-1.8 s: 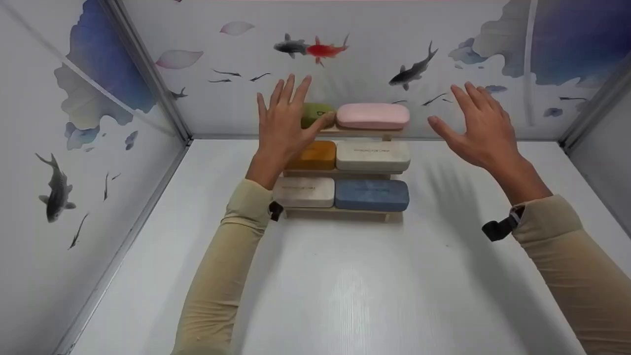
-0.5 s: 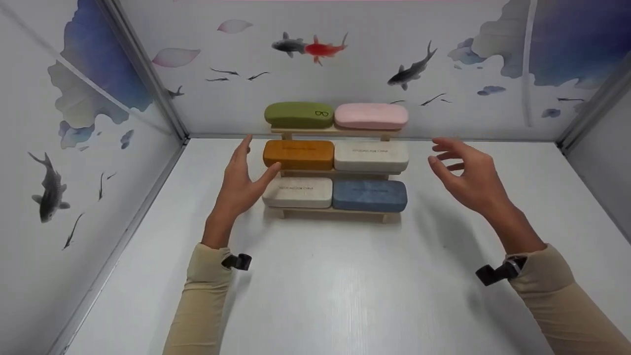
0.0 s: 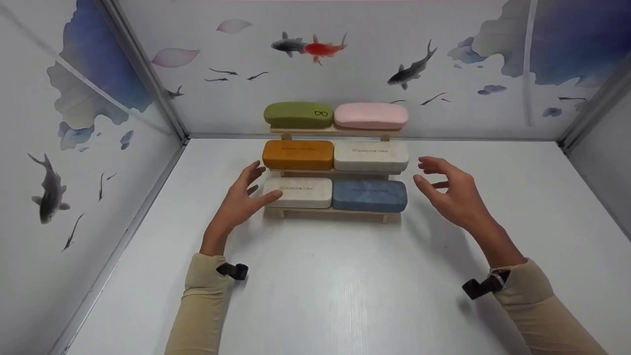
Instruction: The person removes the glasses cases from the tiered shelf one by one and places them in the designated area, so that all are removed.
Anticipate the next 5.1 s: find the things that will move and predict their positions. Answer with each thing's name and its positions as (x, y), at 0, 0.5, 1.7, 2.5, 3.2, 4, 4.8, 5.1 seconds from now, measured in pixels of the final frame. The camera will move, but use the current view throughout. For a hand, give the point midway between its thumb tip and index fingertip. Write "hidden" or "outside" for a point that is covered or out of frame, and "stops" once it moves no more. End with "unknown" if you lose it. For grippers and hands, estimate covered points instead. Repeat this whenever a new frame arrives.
blue glasses case: (370, 195) (370, 195) (370, 194) (373, 194) (384, 194) (415, 195) (431, 192) (437, 188)
left hand: (276, 178) (284, 193) stops
right hand: (419, 170) (407, 187) (395, 196) (400, 195) (414, 195) (445, 197) (461, 195) (465, 192)

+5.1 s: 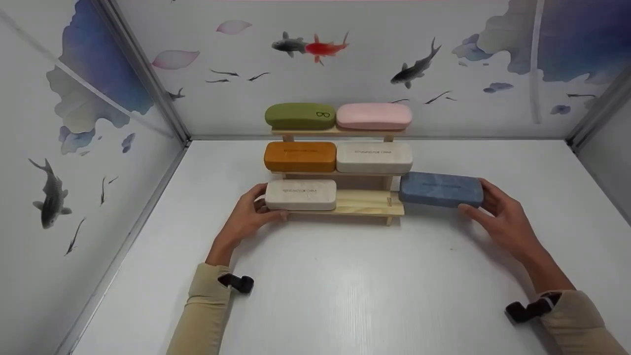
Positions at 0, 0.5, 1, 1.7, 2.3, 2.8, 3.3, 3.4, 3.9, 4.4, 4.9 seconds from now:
blue glasses case: (442, 189) (441, 182) (435, 180) (429, 176) stops
right hand: (471, 193) (471, 186) (460, 181) (454, 175) (453, 173) (455, 172) (459, 174) (463, 173) (444, 173) (406, 187) (393, 192)

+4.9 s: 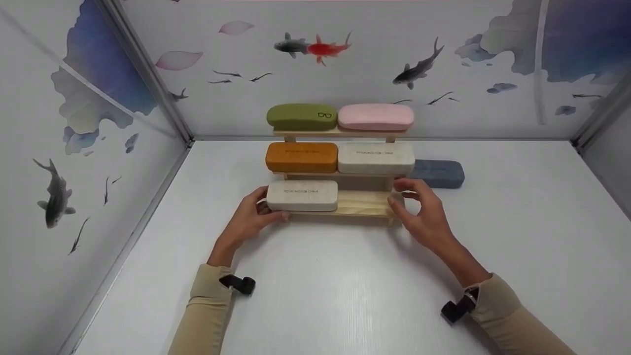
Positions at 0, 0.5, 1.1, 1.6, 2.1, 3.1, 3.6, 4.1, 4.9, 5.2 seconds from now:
beige glasses case: (303, 195) (303, 195) (303, 195) (302, 195) (302, 195) (314, 200) (330, 209) (343, 206) (385, 207) (396, 207)
right hand: (395, 193) (370, 197) (343, 196) (333, 195) (331, 195) (343, 199) (359, 208) (372, 205) (415, 207) (426, 207)

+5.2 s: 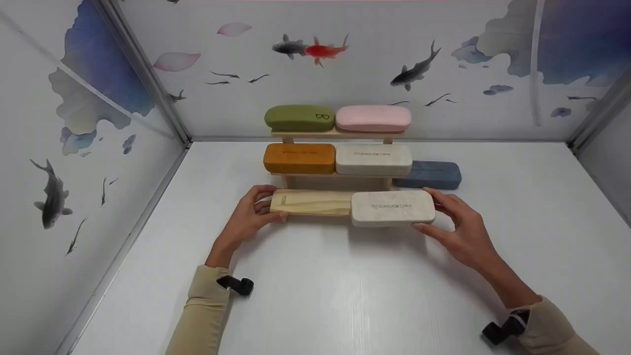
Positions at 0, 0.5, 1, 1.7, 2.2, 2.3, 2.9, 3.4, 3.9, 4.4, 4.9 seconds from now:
beige glasses case: (393, 208) (421, 203) (441, 194) (473, 184) (487, 181) (490, 181) (502, 178) (505, 185) (504, 183) (499, 178) (498, 176)
right hand: (423, 208) (451, 204) (471, 198) (504, 190) (518, 186) (520, 186) (533, 183) (535, 187) (533, 184) (530, 177) (530, 176)

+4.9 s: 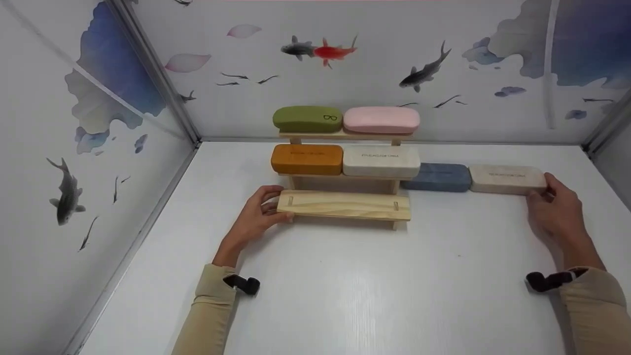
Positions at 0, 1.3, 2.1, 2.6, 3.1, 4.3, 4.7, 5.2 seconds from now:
right hand: (542, 180) (521, 166) (469, 161) (434, 161) (415, 161) (408, 160) (409, 161) (414, 160)

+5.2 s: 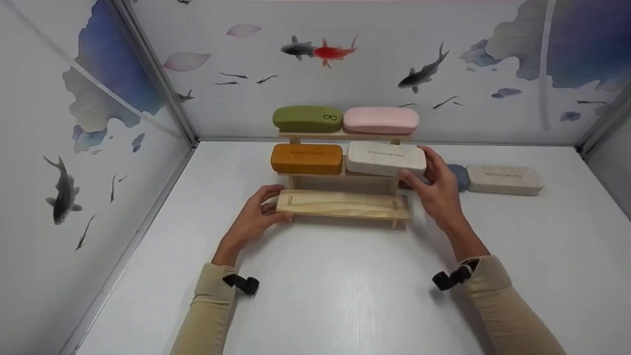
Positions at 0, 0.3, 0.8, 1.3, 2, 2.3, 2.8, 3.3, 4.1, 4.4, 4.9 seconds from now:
off-white glasses case: (386, 159) (391, 158) (400, 161) (408, 171) (435, 175) (446, 178) (457, 179) (454, 188) (443, 201) stops
right hand: (414, 160) (418, 160) (426, 164) (435, 171) (462, 179) (473, 183) (484, 184) (480, 189) (466, 198) stops

